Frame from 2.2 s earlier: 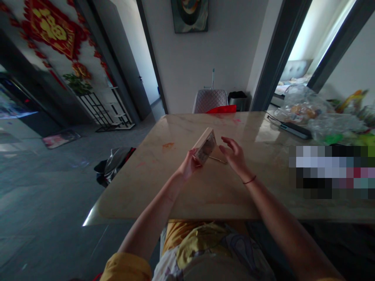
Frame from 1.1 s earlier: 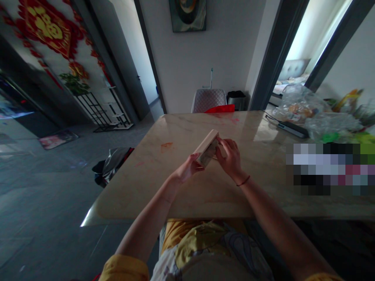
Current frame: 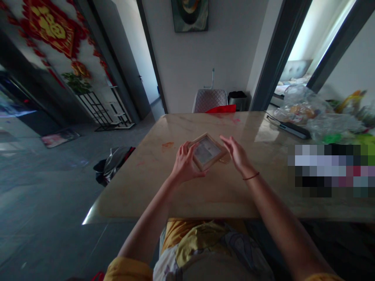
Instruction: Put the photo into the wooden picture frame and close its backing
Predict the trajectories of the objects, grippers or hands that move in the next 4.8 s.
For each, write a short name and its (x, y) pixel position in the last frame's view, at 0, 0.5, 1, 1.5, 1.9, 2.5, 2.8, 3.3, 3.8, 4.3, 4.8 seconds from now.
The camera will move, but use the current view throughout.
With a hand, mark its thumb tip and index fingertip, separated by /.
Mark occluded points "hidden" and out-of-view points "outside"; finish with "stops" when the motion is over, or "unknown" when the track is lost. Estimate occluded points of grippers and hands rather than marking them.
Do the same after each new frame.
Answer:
wooden picture frame: (207, 152) (208, 142) (201, 142) (201, 143) (203, 143) (203, 144) (203, 145) (205, 146) (205, 149) (207, 150) (207, 153)
photo print: (206, 152) (204, 149) (203, 145) (202, 146) (205, 147) (206, 148) (205, 150) (207, 150) (207, 151) (208, 153) (208, 155)
left hand: (207, 173)/(198, 144) (201, 151)/(201, 145) (190, 145)/(200, 151) (189, 146)/(202, 151) (194, 148)/(205, 153) (197, 150)/(204, 156) (196, 150)/(204, 155) (195, 151)/(206, 155) (196, 151)/(206, 157) (197, 151)/(207, 159) (194, 151)/(207, 163)
right hand: (231, 138)/(219, 139) (223, 141)/(215, 147) (201, 161)/(203, 152) (204, 161)/(203, 146) (209, 157)/(207, 138) (205, 159)/(208, 138) (204, 162)/(208, 137) (210, 153)/(211, 134) (214, 149)/(212, 136) (214, 145)/(212, 138) (214, 150)/(212, 137)

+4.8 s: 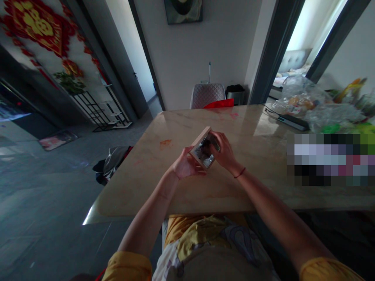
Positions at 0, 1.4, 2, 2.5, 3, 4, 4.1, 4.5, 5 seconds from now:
photo print: (206, 151) (202, 143) (207, 148) (213, 141) (206, 148) stops
left hand: (192, 147)/(205, 158) (207, 163)/(183, 134) (209, 167)/(189, 135) (168, 140)/(178, 133) (188, 147)/(193, 145) (194, 147)/(194, 140) (195, 147)/(195, 141) (194, 148)/(194, 142) (192, 147)/(193, 144)
right hand: (212, 145)/(209, 132) (217, 140)/(213, 147) (216, 143)/(219, 152) (223, 139)/(224, 148) (217, 144)/(219, 152) (213, 150)/(206, 151) stops

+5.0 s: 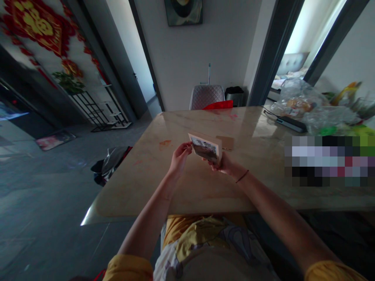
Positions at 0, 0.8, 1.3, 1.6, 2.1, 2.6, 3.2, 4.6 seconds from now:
wooden picture frame: (207, 149) (213, 143) (208, 148) (203, 152) (204, 144) (210, 160) stops
photo print: (204, 149) (181, 144) (183, 148) (190, 148) (189, 152) (177, 150) (183, 152) (206, 145)
left hand: (192, 148)/(192, 145) (175, 143)/(171, 139) (187, 144)/(185, 140) (193, 148)/(190, 144) (190, 146)/(188, 150) (177, 147)/(174, 145) (180, 152)/(177, 146) (205, 157)/(206, 151)
right hand: (212, 153)/(205, 154) (215, 151)/(208, 155) (214, 154)/(204, 156) (211, 158)/(200, 162) (215, 141)/(213, 148) (217, 149)/(221, 157) (214, 150)/(219, 155) (211, 146)/(208, 145)

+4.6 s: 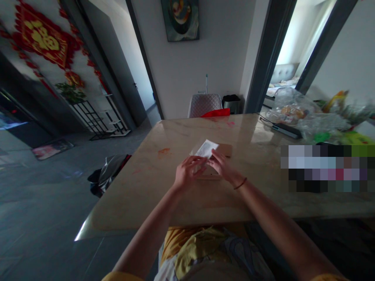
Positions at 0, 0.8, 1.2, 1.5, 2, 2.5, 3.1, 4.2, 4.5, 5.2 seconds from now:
photo print: (204, 153) (206, 163) (204, 159) (200, 155) (198, 148) (205, 156) (207, 160) stops
left hand: (204, 166)/(205, 159) (196, 157)/(197, 159) (199, 159)/(195, 160) (197, 157)/(189, 160) (197, 155)/(191, 155) (199, 162)/(197, 160) (199, 164)/(197, 163) (200, 167)/(196, 158) (203, 168)/(201, 165) (202, 169)/(194, 153)
right hand: (209, 154)/(207, 153) (207, 159)/(206, 157) (208, 153)/(213, 145) (205, 157)/(209, 148) (203, 158)/(208, 146) (214, 165)/(215, 160) (216, 166)/(217, 159) (216, 170)/(216, 166) (216, 171)/(220, 169) (212, 166)/(215, 145)

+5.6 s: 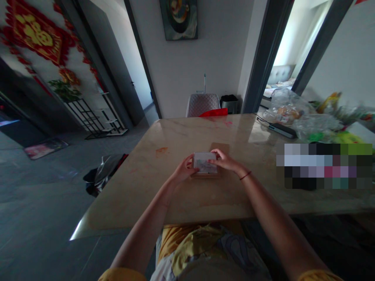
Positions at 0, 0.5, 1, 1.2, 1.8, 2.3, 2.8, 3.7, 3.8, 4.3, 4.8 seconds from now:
wooden picture frame: (205, 168) (209, 170) (209, 171) (210, 172) (210, 173) (212, 172) (212, 172) (211, 169) stops
photo print: (205, 163) (206, 167) (208, 168) (209, 169) (209, 170) (211, 169) (210, 168) (210, 166) stops
left hand: (200, 170)/(194, 154) (198, 164)/(183, 152) (199, 162)/(196, 160) (197, 160)/(197, 161) (197, 162)/(198, 162) (199, 162)/(197, 160) (199, 171)/(200, 165) (199, 167)/(200, 160) stops
right hand: (208, 164)/(210, 154) (207, 165)/(208, 156) (212, 157)/(212, 159) (214, 157)/(213, 158) (209, 160)/(212, 160) (217, 154)/(215, 155) (218, 154)/(216, 154) (218, 154)/(215, 155) (218, 153)/(215, 154) (212, 155)/(207, 155) (212, 155)/(208, 156)

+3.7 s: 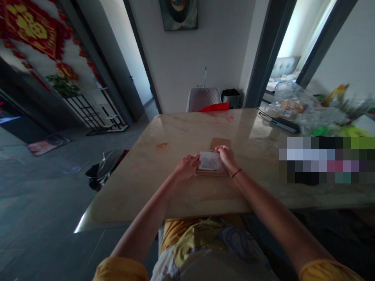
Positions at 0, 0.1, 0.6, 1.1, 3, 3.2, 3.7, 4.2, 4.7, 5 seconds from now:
photo print: (210, 161) (210, 160) (210, 159) (210, 160) (212, 161) (212, 161) (211, 160) (209, 151) (207, 145) (206, 142)
left hand: (199, 162)/(201, 156) (199, 161)/(200, 154) (198, 160)/(203, 154) (197, 161)/(202, 155) (202, 164)/(202, 159) (204, 165)/(203, 158) (207, 169)/(203, 155) (200, 151)/(202, 150) (198, 152)/(195, 142) (197, 149)/(195, 142)
right hand: (219, 150)/(216, 150) (218, 149)/(215, 149) (212, 150)/(208, 150) (212, 150)/(208, 152) (206, 157)/(205, 153) (208, 151)/(207, 150) (217, 168)/(217, 164) (216, 151)/(217, 152) (213, 149)/(218, 137) (214, 147)/(216, 137)

